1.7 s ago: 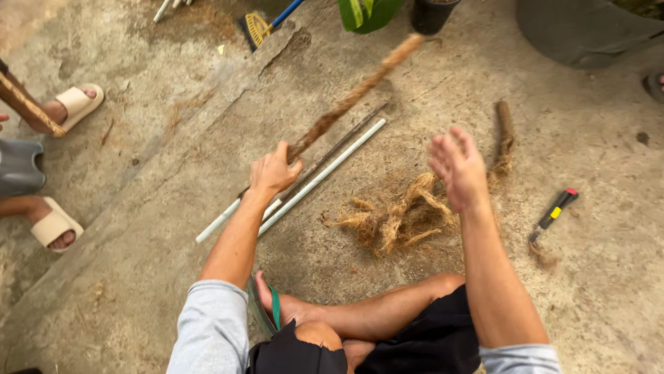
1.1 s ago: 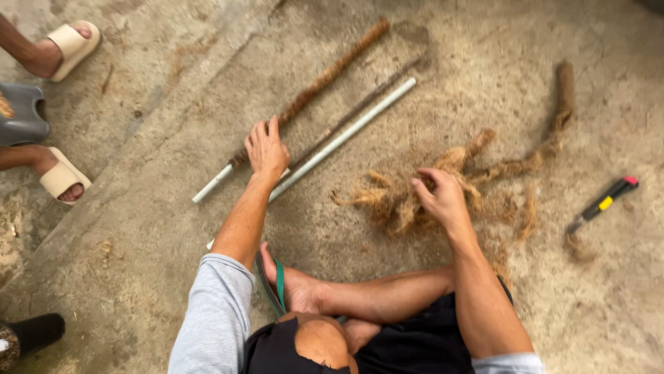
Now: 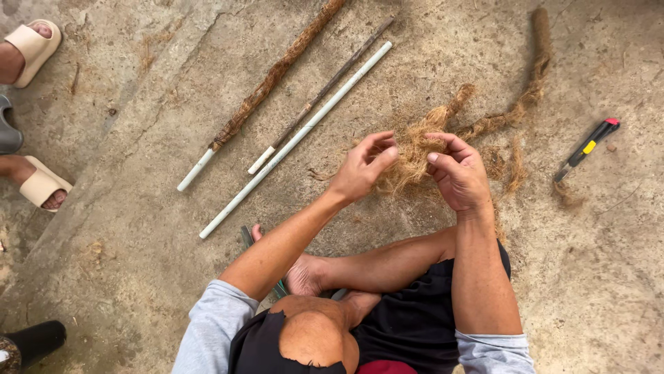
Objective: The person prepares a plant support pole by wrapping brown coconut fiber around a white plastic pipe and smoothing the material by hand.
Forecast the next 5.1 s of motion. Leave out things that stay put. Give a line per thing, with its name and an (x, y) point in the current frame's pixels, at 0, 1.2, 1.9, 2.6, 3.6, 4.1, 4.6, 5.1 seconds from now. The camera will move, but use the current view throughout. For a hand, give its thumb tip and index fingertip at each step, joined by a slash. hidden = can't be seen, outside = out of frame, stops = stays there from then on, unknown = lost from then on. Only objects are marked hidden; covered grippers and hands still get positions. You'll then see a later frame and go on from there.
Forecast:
loose coconut fiber bundle: (417, 145) (407, 147) (405, 147) (438, 219) (406, 58) (444, 46) stops
left hand: (391, 160)/(388, 139) (380, 154)/(371, 125) (386, 157)/(392, 160) (429, 157)/(440, 129) (384, 125)/(390, 126) (384, 137)/(391, 134) (382, 137)/(386, 138) (383, 134)/(386, 139)
right hand: (431, 157)/(431, 135) (430, 141)/(437, 131) (393, 165)/(391, 148) (440, 156)/(441, 139) (392, 128)/(394, 104) (397, 136)/(396, 121) (397, 136)/(394, 121) (398, 126)/(399, 119)

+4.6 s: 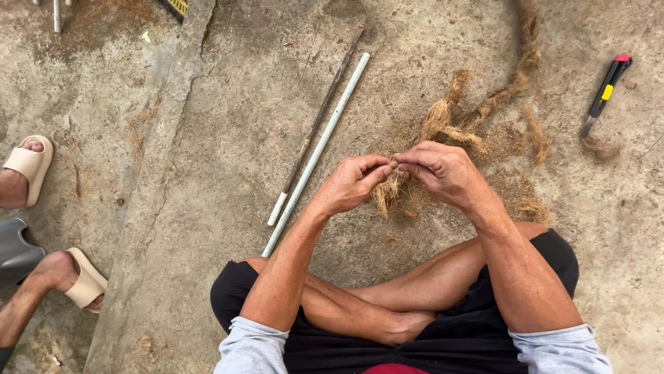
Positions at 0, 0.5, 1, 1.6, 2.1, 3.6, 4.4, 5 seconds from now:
thin rolled coconut fiber strand: (394, 164) (396, 163) (394, 163) (396, 161) (417, 162) (433, 162) (391, 161) (398, 157)
left hand: (388, 172)/(392, 170) (388, 169)/(392, 171) (390, 172)/(395, 152) (398, 171)/(398, 156) (404, 172)/(413, 162) (431, 187)/(433, 155) (372, 142)/(361, 116) (434, 196)/(437, 162)
right hand: (403, 169)/(395, 156) (401, 159)/(400, 151) (402, 168)/(399, 158) (401, 164)/(399, 155) (451, 129)/(414, 114) (487, 130)/(472, 96) (396, 153)/(390, 144) (478, 138)/(460, 97)

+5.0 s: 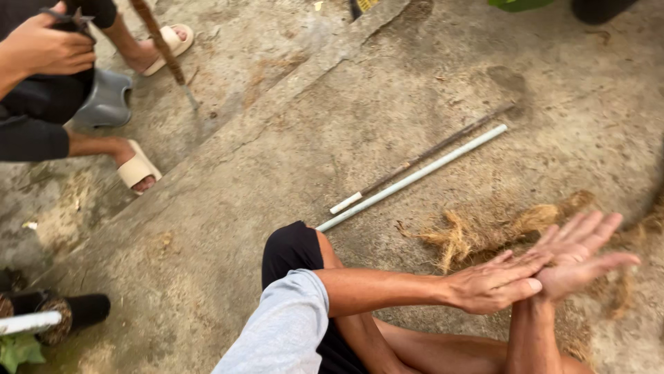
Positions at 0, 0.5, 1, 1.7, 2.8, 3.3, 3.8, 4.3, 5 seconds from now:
thin rolled coconut fiber strand: (517, 227) (523, 228) (516, 222) hidden (515, 221) (529, 230) (543, 240) (507, 215) (518, 216)
left hand: (534, 282)/(548, 255) (518, 238)/(526, 228) (512, 231)/(513, 215) (504, 210)/(504, 173) (513, 226)/(513, 198) (543, 298)/(560, 249) (525, 250)/(533, 228) (505, 204)/(502, 179) (513, 230)/(519, 224)
right hand: (630, 266)/(615, 216) (554, 232)/(529, 213) (524, 228)/(524, 213) (520, 251)/(506, 211) (528, 233)/(527, 222) (619, 289)/(613, 234) (593, 251)/(583, 224) (513, 234)/(518, 224) (537, 236)/(554, 220)

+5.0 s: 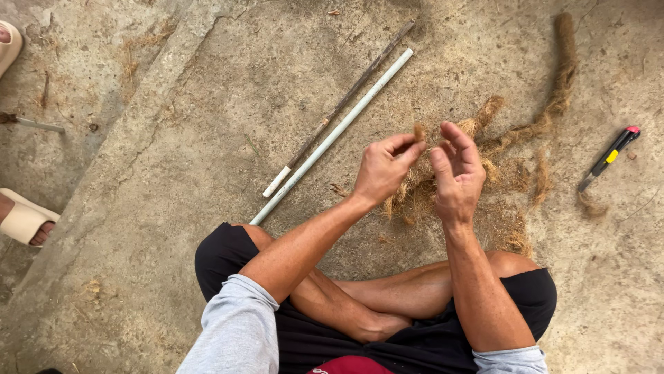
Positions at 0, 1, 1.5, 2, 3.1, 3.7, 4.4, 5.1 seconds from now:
loose coconut fiber bundle: (427, 171) (427, 171) (427, 171) (427, 171) (483, 162) (441, 135) (413, 124) (413, 124)
thin rolled coconut fiber strand: (419, 135) (426, 135) (429, 135) (483, 144) hidden hidden (574, 208) (574, 208)
small coconut fiber tuft: (542, 176) (542, 176) (542, 176) (542, 176) (548, 168) (522, 171) (475, 133) (430, 156)
left hand: (419, 151)/(422, 143) (457, 204)/(464, 167) (421, 151)/(415, 127) (419, 175)/(417, 150) (414, 222)/(434, 178) (386, 192)/(403, 162) (396, 175)/(398, 142) (433, 179)/(434, 149)
right hand: (437, 151)/(447, 129) (524, 157)/(501, 118) (458, 145)/(451, 124) (504, 132)/(502, 127) (541, 183)/(554, 176) (530, 164)/(528, 164) (480, 132)/(476, 131) (449, 154)/(446, 143)

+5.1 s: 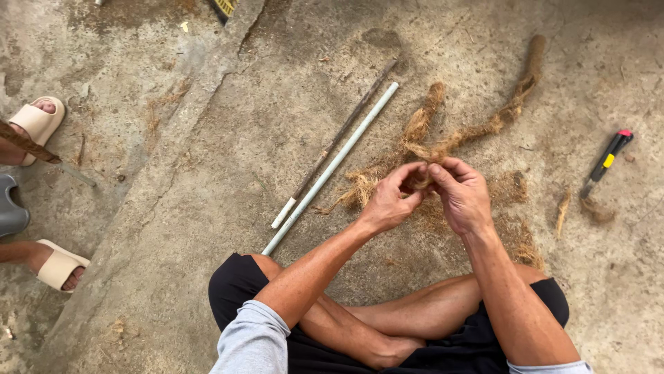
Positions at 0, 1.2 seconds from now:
left hand: (426, 194)/(426, 167) (407, 177)/(417, 170)
right hand: (438, 170)/(434, 160) (427, 174)/(444, 134)

